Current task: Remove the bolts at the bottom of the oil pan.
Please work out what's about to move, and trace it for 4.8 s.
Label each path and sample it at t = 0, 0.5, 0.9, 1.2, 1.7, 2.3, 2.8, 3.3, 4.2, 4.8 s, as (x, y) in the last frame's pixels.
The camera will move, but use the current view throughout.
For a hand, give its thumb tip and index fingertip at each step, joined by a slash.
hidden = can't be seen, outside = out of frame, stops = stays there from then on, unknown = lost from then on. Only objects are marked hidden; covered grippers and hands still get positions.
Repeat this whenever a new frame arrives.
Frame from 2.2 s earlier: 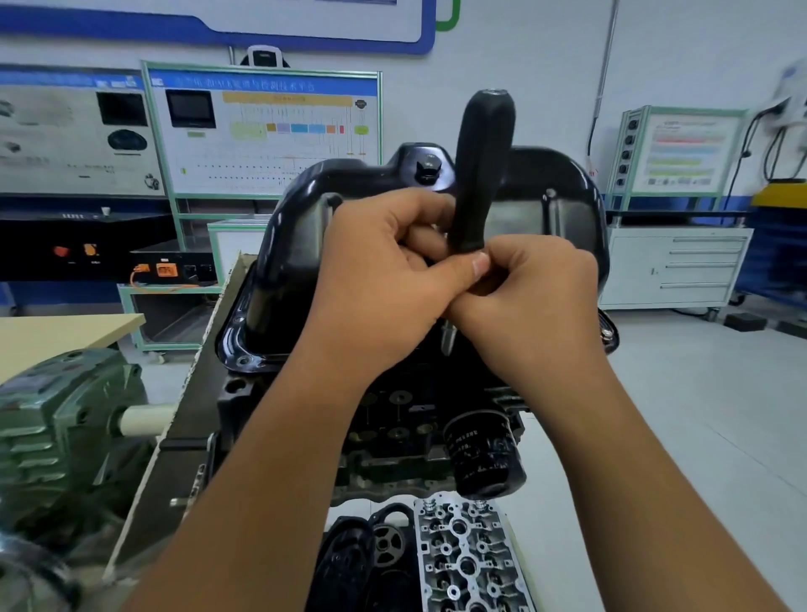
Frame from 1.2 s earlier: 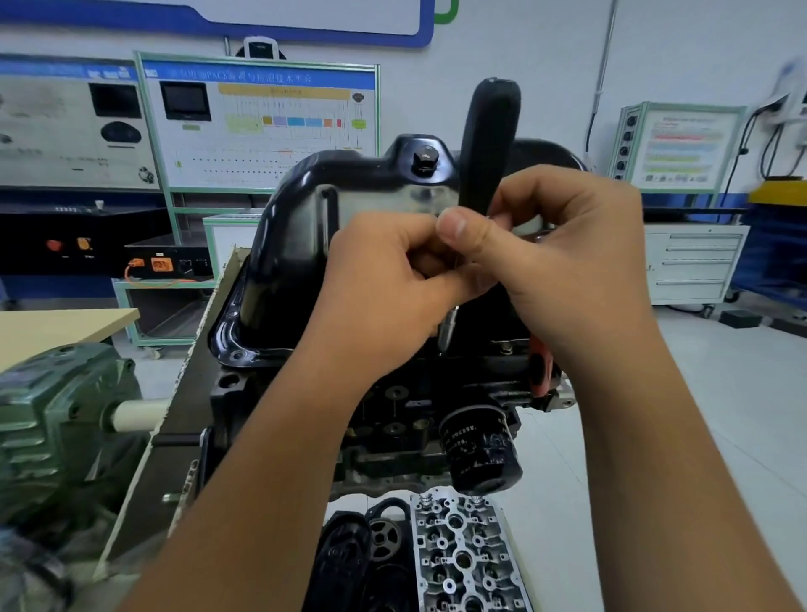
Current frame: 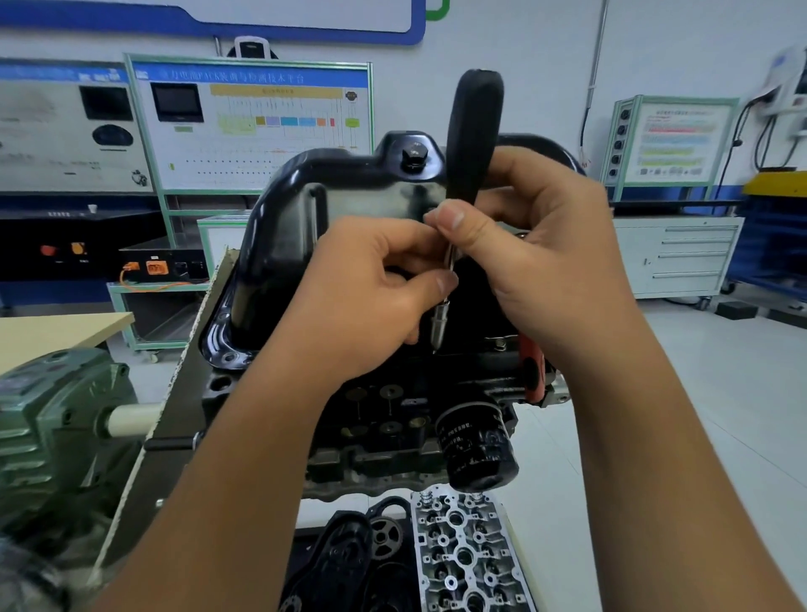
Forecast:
black-handled socket driver: (460, 197) (460, 201) (455, 205) (455, 204) (440, 203) (460, 205) (462, 204) (465, 209) (456, 208) (463, 198)
red-handled ratchet wrench: (531, 353) (521, 352) (522, 355) (525, 360) (526, 360) (520, 360) (527, 362) (526, 368) (521, 377) (525, 376)
left hand: (448, 276)/(455, 266) (466, 285)/(464, 278) (461, 279)/(461, 277) (447, 275)/(463, 273) (461, 274)/(445, 265) (460, 270)/(463, 268) (453, 266)/(466, 252) (460, 272)/(464, 269) (458, 271)/(458, 271) (466, 270)/(468, 260)
right hand: (445, 214)/(443, 175) (433, 221)/(437, 180) (435, 227)/(437, 190) (435, 226)/(435, 214) (431, 227)/(439, 210) (434, 223)/(439, 212) (440, 222)/(449, 213) (433, 229)/(434, 215) (422, 225)/(422, 221) (437, 213)/(442, 240)

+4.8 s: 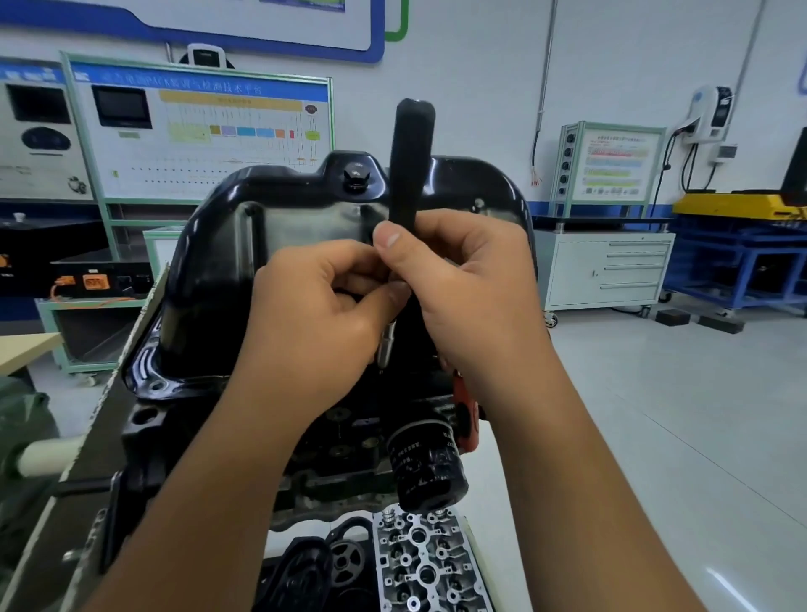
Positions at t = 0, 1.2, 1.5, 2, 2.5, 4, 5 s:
black-handled socket driver: (402, 220) (405, 231) (411, 227) (421, 228) (445, 220) (505, 230) (504, 231)
red-handled ratchet wrench: (464, 396) (457, 391) (451, 381) (479, 388) (484, 379) (546, 377) (544, 380)
small silver oil pan bolt: hidden hidden hidden hidden (381, 363) (370, 345) hidden
left hand: (409, 290)/(410, 281) (410, 297)/(410, 293) (361, 274)/(366, 295) (407, 365)/(389, 358) (388, 360)/(391, 367) (359, 335)/(370, 339) (379, 350)/(392, 354)
right hand: (377, 234)/(380, 262) (368, 243)/(377, 249) (377, 235)/(381, 244) (386, 223)/(422, 277) (417, 209)/(436, 262) (485, 233)/(496, 258) (472, 234)/(494, 263)

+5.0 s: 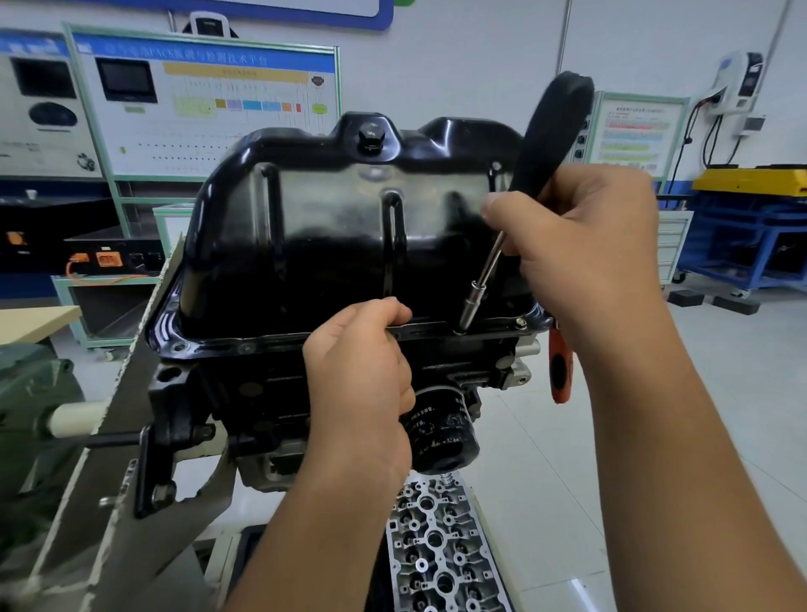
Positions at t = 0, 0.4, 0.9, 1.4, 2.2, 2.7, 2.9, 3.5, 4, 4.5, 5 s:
black-handled socket driver: (522, 192) (504, 194) (479, 211) (501, 209) (494, 218) (498, 214) (500, 220) (490, 222) (499, 215) (497, 218) (484, 216)
red-handled ratchet wrench: (559, 342) (560, 343) (598, 358) (611, 277) (660, 193) (714, 125) (721, 114) (650, 146) (733, 153) (705, 127) (623, 65)
left hand: (395, 314)/(407, 317) (435, 278)/(448, 278) (485, 260)/(481, 294) (505, 262)/(476, 305) (499, 265)/(467, 311) (500, 265)/(474, 306) (502, 265)/(473, 310) (498, 269)/(463, 309) (486, 269)/(473, 307) (489, 274)/(478, 299) (491, 276)/(466, 304)
right hand: (490, 195)/(511, 226) (469, 194)/(500, 238) (504, 243)/(502, 252) (608, 205)/(618, 196) (590, 52)/(614, 21) (574, 49)/(596, 20) (573, 51)/(578, 34) (531, 44)/(523, 99) (499, 114)/(573, 88) (629, 135)/(584, 50) (621, 32)/(599, 56)

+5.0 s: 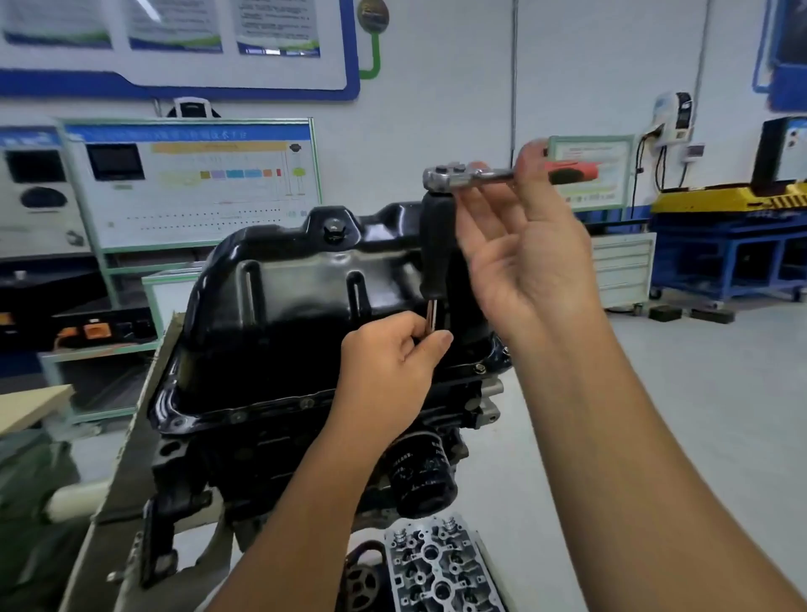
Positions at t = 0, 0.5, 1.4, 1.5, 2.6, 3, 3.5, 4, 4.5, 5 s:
black-handled socket driver: (434, 284) (434, 286) (438, 287) (439, 286) (450, 284) (442, 288) (439, 290) (448, 290) stops
red-handled ratchet wrench: (514, 174) (548, 195) (541, 224) (566, 203) (573, 200) (572, 215) (504, 172) (546, 186) (557, 192) (541, 180)
left hand: (445, 332)/(426, 359) (447, 329)/(446, 344) (436, 329)/(441, 340) (441, 329)/(442, 340) (450, 334)/(432, 356) (452, 335)/(425, 359) (444, 332)/(427, 365) (450, 331)/(443, 354) (451, 333)/(446, 353) (447, 336)/(452, 351)
right hand: (507, 154)/(498, 167) (478, 170)/(461, 168) (454, 188)/(455, 165) (480, 169)/(465, 155) (505, 171)/(469, 162) (474, 172)/(452, 161) (473, 161)/(430, 166) (499, 173)/(467, 179) (518, 151)/(483, 152) (514, 154)/(476, 159)

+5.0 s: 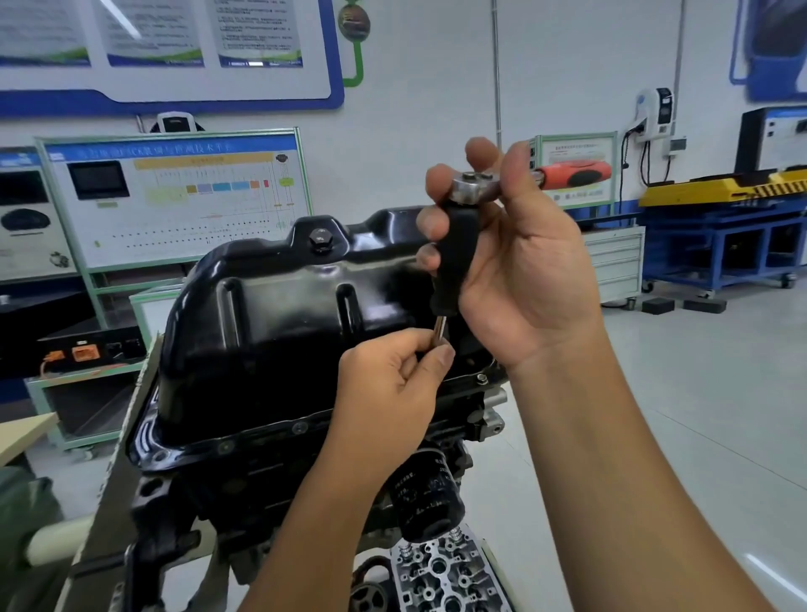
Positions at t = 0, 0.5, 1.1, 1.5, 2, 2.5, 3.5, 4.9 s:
red-handled ratchet wrench: (540, 178) (540, 178) (565, 178) (547, 178) (576, 198) (537, 229) (551, 202) (522, 230)
left hand: (447, 347)/(453, 364) (445, 347)/(447, 362) (449, 347)/(442, 367) (446, 347)/(441, 371) (450, 346)/(440, 374) (452, 343)/(438, 381) (440, 346)/(428, 383) (449, 339)/(435, 376)
right hand: (509, 152)/(469, 158) (487, 162)/(449, 168) (483, 167)/(468, 164) (508, 164)/(480, 166) (479, 174)/(466, 166) (458, 185)/(447, 169) (495, 175)/(454, 169) (449, 183)/(436, 166)

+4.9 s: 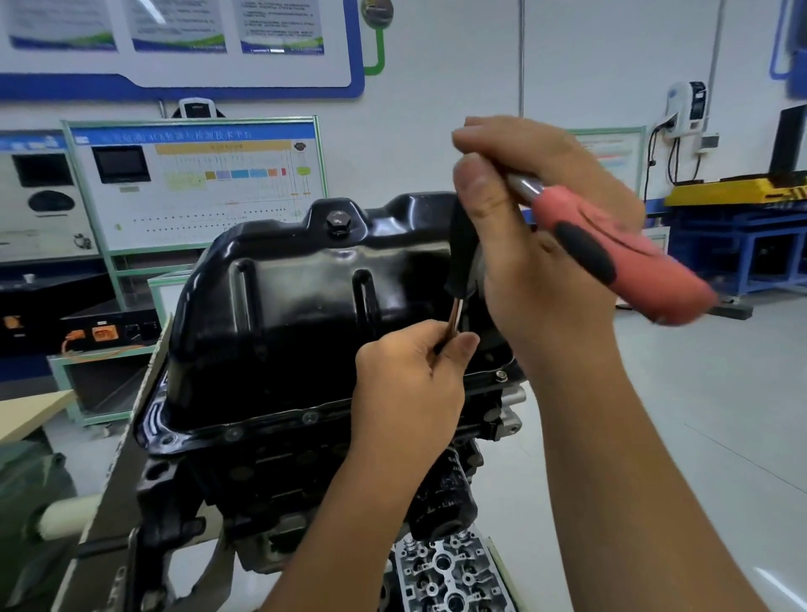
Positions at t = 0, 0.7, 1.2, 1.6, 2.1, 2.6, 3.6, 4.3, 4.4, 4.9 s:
black-handled socket driver: (459, 283) (476, 284) (475, 284) (466, 278) (463, 277) (460, 275) (451, 272) (457, 236) (461, 234) (471, 221)
red-handled ratchet wrench: (561, 212) (633, 239) (653, 216) (778, 76) (567, 223) (548, 242) (538, 224) (499, 224) stops
left hand: (470, 331)/(454, 369) (473, 334)/(462, 365) (472, 336)/(461, 368) (467, 334)/(445, 381) (471, 331)/(462, 358) (464, 317)/(474, 323) (461, 313)/(460, 334) (464, 310)/(463, 353) (460, 314)/(458, 353) (453, 317)/(470, 347)
right hand: (482, 158)/(469, 139) (481, 175)/(523, 145) (487, 156)/(534, 144) (620, 45)/(629, 59) (465, 232)/(497, 232) (470, 226)/(470, 226) (439, 229)/(472, 223) (422, 239)/(555, 87) (428, 233)/(488, 126) (452, 209)/(579, 89)

